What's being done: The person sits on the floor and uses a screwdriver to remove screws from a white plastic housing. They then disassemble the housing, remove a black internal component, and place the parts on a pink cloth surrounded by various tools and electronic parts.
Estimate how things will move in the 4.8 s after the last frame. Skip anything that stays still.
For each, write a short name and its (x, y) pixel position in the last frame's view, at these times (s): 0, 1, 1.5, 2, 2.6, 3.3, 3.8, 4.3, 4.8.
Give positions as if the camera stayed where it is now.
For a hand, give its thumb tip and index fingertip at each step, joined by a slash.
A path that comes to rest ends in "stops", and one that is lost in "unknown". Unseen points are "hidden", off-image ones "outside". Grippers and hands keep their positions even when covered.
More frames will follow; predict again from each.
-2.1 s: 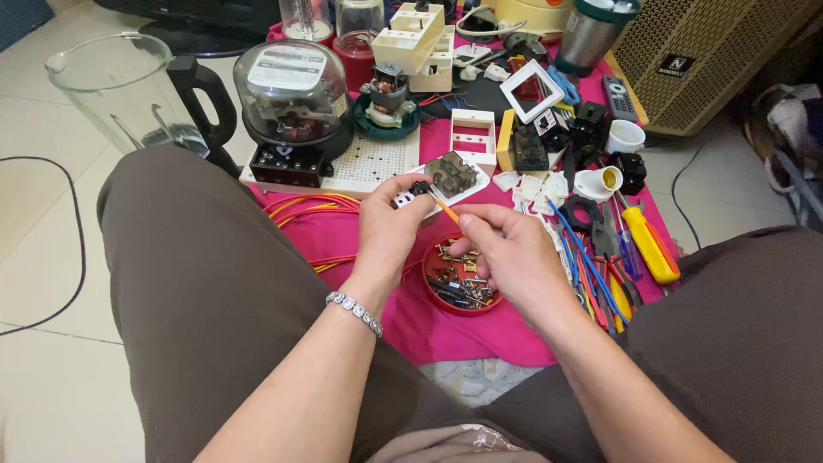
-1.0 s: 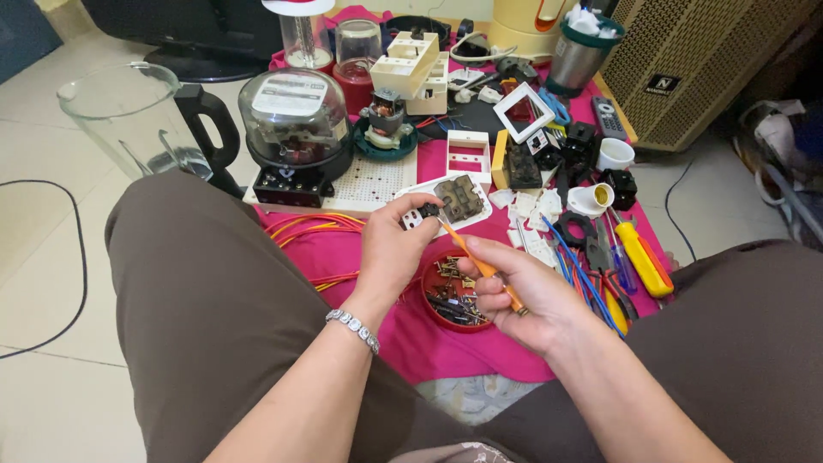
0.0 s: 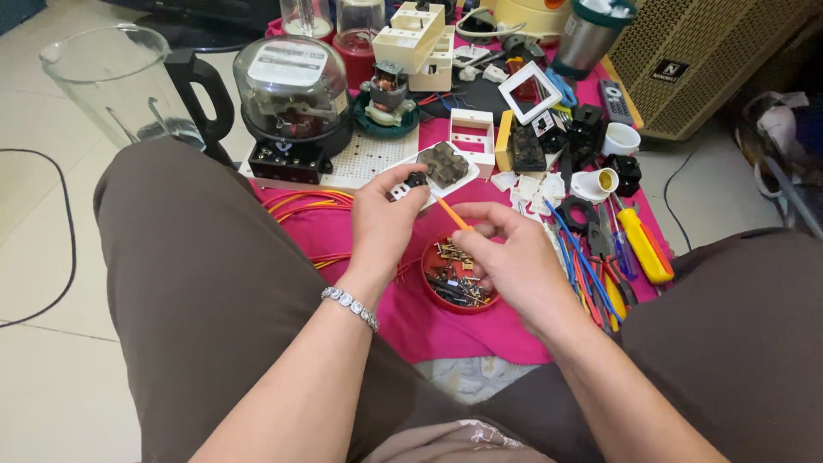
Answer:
small orange screwdriver: (460, 224) (463, 222) (472, 234) (473, 242) stops
left hand: (425, 194)/(425, 169) (431, 199)/(436, 171) stops
right hand: (455, 237)/(455, 215) (467, 232)/(460, 217) (472, 223)/(462, 227) (463, 222)/(462, 228) (468, 221)/(459, 233) (465, 218)/(460, 227) (468, 219)/(457, 232) (468, 216)/(461, 227) (460, 222)/(456, 228)

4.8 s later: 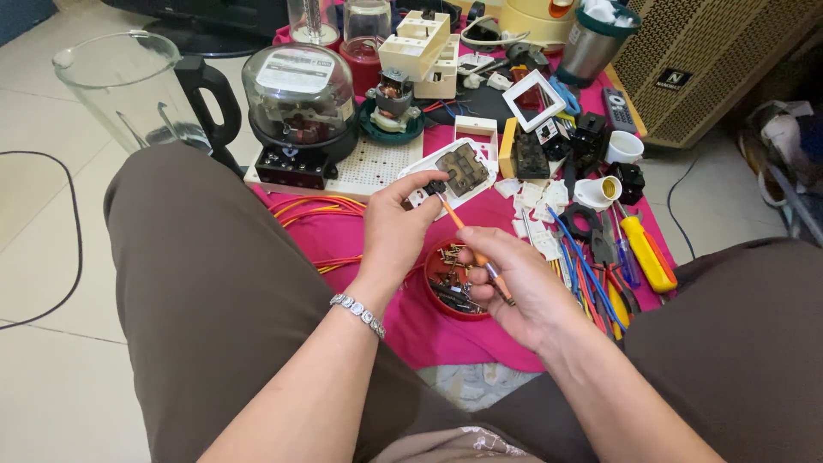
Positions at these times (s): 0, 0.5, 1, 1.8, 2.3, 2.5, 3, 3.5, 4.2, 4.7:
white socket plate with dark internals: (453, 174) (450, 176) (455, 172) (457, 176) (445, 184) (447, 186) (450, 188) (454, 193) stops
small orange screwdriver: (477, 252) (477, 252) (480, 252) (481, 254) (455, 224) (455, 223) (458, 224) (464, 232) (460, 224) (459, 227)

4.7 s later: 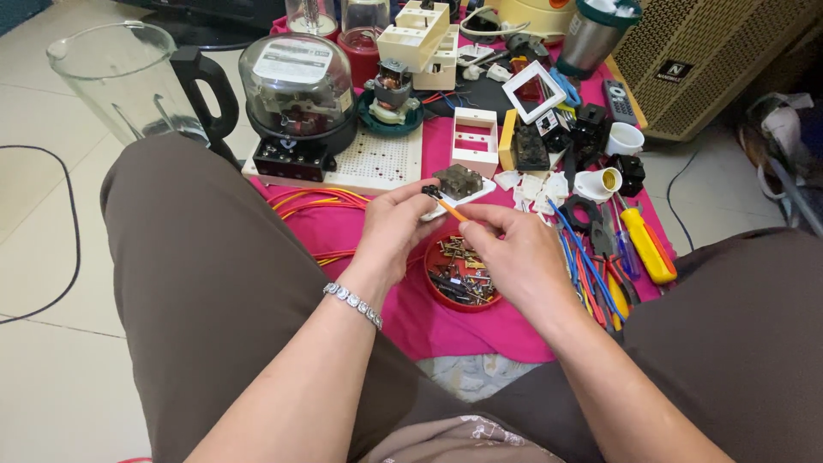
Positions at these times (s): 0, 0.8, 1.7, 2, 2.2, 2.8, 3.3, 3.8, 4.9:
white socket plate with dark internals: (454, 188) (451, 188) (450, 184) (449, 185) (449, 184) (449, 178) (451, 176) (452, 180) (446, 172)

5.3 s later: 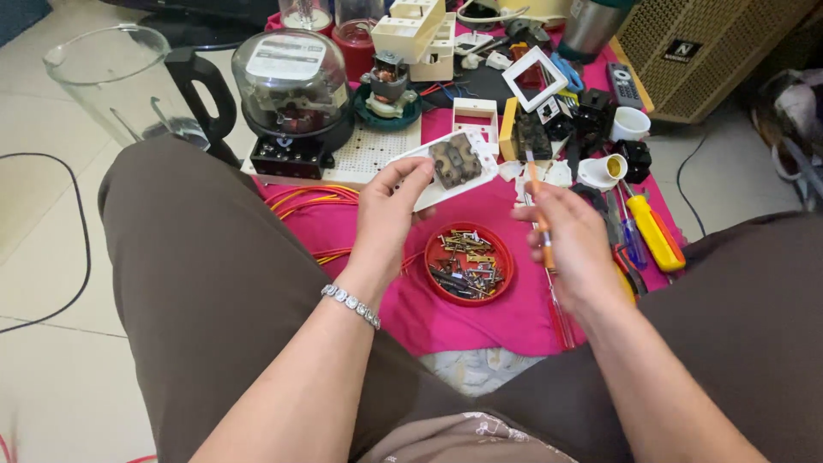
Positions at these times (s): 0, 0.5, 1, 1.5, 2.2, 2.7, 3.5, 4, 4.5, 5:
white socket plate with dark internals: (445, 167) (460, 180) (422, 162) (405, 157) (410, 159) (439, 180) (443, 181) (443, 178) (444, 173) (438, 170)
small orange screwdriver: (540, 216) (547, 201) (575, 224) (568, 236) stops
long red-handled screwdriver: (558, 309) (558, 309) (558, 309) (558, 309) (534, 292) (528, 293) (529, 290) (524, 288) (510, 289) (499, 282)
left hand: (432, 167)/(434, 162) (451, 184)/(406, 151) (409, 166)/(419, 169) (416, 155)/(404, 151) (427, 171)/(413, 151) (452, 199)/(443, 178) (452, 201)/(445, 173) (455, 198)/(445, 166) (453, 193)/(447, 167) (447, 193)/(435, 157)
right hand: (542, 194)/(528, 189) (530, 227)/(533, 206) (562, 242)/(567, 226) (543, 273)/(547, 260) (518, 309)/(506, 255) (523, 302)/(507, 268) (523, 292)/(498, 267) (511, 303)/(506, 260) (495, 297)/(491, 304) (481, 272)/(475, 278)

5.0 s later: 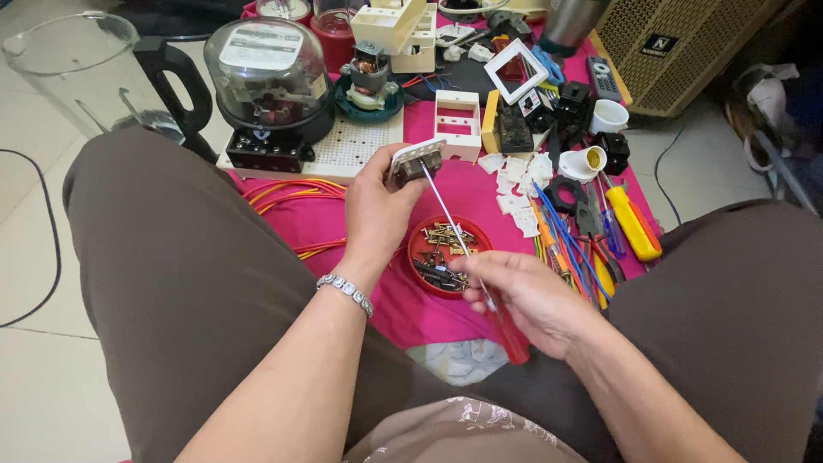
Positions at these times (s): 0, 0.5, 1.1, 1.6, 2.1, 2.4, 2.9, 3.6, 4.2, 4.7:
white socket plate with dark internals: (417, 162) (423, 167) (427, 167) (365, 148) stops
long red-handled screwdriver: (478, 273) (496, 263) (503, 263) (528, 267) (501, 254) (522, 266) (521, 260) (519, 260) (520, 269) (523, 269)
left hand: (426, 185)/(413, 149) (430, 189)/(423, 152) (427, 187)/(423, 156) (382, 155)/(339, 129) (381, 156)/(337, 132) (384, 156)/(341, 131) (381, 154)/(339, 130) (375, 151)/(342, 129) stops
right hand: (461, 264)/(456, 269) (479, 255)/(477, 258) (490, 250)/(484, 255) (541, 274)/(523, 269) (509, 260)/(496, 257) (532, 268)/(520, 265) (529, 264)/(517, 264) (531, 263)/(513, 257) (532, 272)/(516, 265) (531, 275)/(519, 265)

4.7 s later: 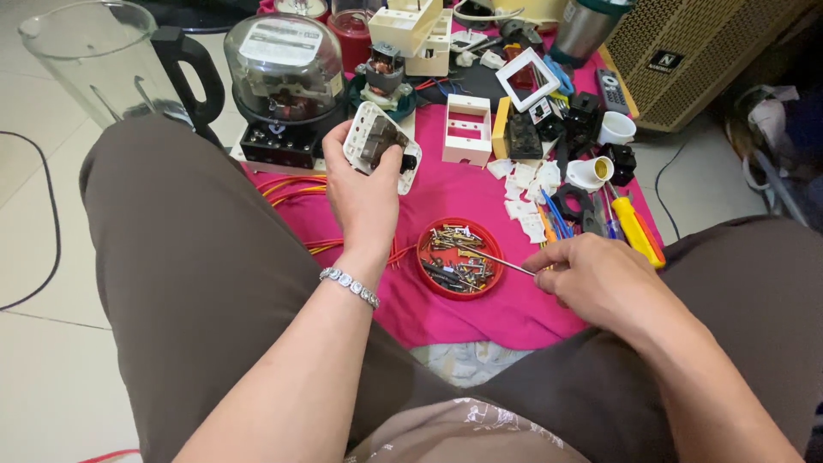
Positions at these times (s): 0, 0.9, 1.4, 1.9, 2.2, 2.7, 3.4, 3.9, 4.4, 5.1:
white socket plate with dark internals: (382, 145) (421, 146) (421, 145) (426, 145) (430, 150) (442, 159) (454, 168) (461, 177) (463, 185) (408, 155)
long red-handled screwdriver: (531, 273) (511, 255) (502, 255) (499, 263) (496, 262) (499, 273) (504, 281) (508, 292) (517, 291) (527, 264)
left hand: (392, 152)/(361, 129) (431, 163)/(409, 140) (429, 163)/(414, 135) (431, 166)/(419, 133) (433, 171)/(425, 139) (440, 182)/(438, 146) (446, 193)/(449, 160) (453, 198)/(454, 170) (454, 207)/(463, 174) (419, 176)/(395, 148)
right hand: (540, 278)/(527, 269) (491, 276)/(490, 232) (497, 265)/(482, 233) (511, 261)/(469, 242) (498, 274)/(476, 246) (499, 272)/(479, 284) (498, 263)/(472, 272) (502, 265)/(473, 270) (495, 266)/(494, 274) (497, 263)/(499, 264)

